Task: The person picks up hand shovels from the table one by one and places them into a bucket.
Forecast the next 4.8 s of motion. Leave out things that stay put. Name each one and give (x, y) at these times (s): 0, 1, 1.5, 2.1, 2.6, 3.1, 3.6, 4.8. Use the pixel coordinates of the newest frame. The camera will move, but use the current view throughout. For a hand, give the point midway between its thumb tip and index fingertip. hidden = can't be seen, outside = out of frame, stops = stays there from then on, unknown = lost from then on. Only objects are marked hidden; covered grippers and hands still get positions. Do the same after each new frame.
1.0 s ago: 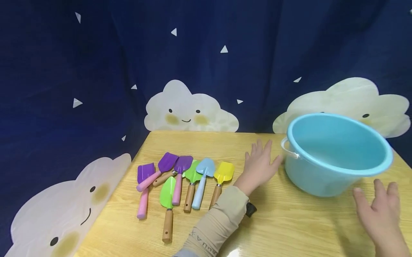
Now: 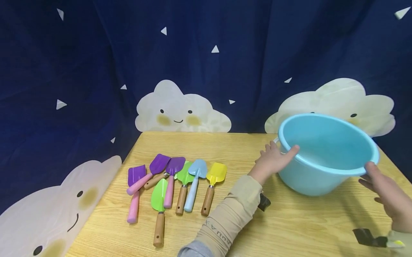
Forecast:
right hand: (365, 165) (359, 169) (356, 171) (356, 170) (358, 174) stops

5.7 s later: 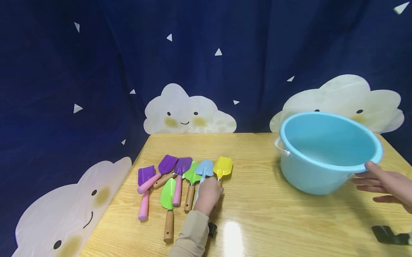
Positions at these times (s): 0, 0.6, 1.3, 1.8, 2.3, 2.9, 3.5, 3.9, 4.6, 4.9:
yellow shovel with wooden handle: (220, 178) (224, 163) (234, 151) (240, 142) (255, 134) (274, 132) (300, 137) (317, 141) (328, 154) (324, 157)
left hand: (222, 190) (226, 175) (234, 163) (239, 153) (252, 146) (270, 142) (295, 145) (308, 150) (327, 158) (326, 157)

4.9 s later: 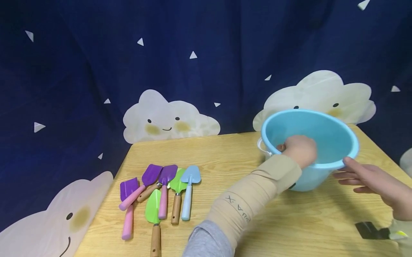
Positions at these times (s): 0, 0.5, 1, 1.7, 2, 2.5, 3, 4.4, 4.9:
yellow shovel with wooden handle: (304, 156) hidden hidden hidden (288, 155) stops
left hand: (306, 154) (305, 156) (303, 156) (291, 151) (283, 140) (247, 144) (215, 157) (191, 190) (195, 195)

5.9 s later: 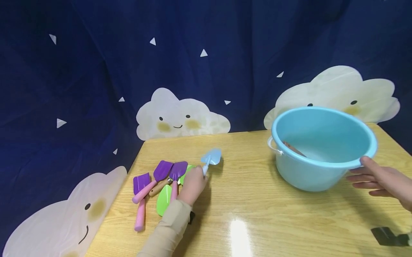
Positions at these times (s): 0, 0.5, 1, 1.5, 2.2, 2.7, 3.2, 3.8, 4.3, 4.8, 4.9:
light blue shovel: (205, 169) (209, 159) (219, 144) (233, 137) (253, 131) (270, 135) (288, 139) (295, 142) (297, 143) (303, 149) (304, 151)
left hand: (206, 176) (209, 165) (220, 150) (232, 144) (248, 138) (264, 141) (279, 143) (287, 146) (295, 145) (302, 151) (304, 153)

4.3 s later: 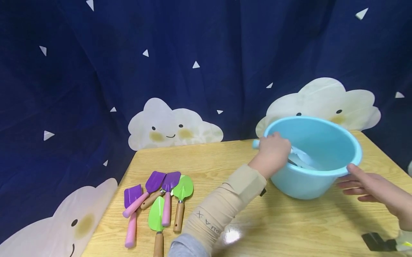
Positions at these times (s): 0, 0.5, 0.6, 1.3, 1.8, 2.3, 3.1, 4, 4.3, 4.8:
light blue shovel: (288, 151) (293, 157) (294, 158) (296, 162) (298, 165) (290, 160) stops
left hand: (285, 153) (292, 158) (295, 160) unknown

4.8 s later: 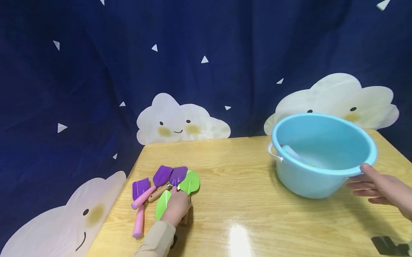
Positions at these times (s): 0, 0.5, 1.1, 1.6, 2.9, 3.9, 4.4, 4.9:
green pointed shovel with wooden handle: (188, 195) (188, 196) (195, 175) (200, 165) (226, 149) (241, 143) (251, 140) (267, 139)
left hand: (191, 204) (191, 208) (196, 187) (201, 177) (225, 161) (240, 155) (250, 153) (263, 150)

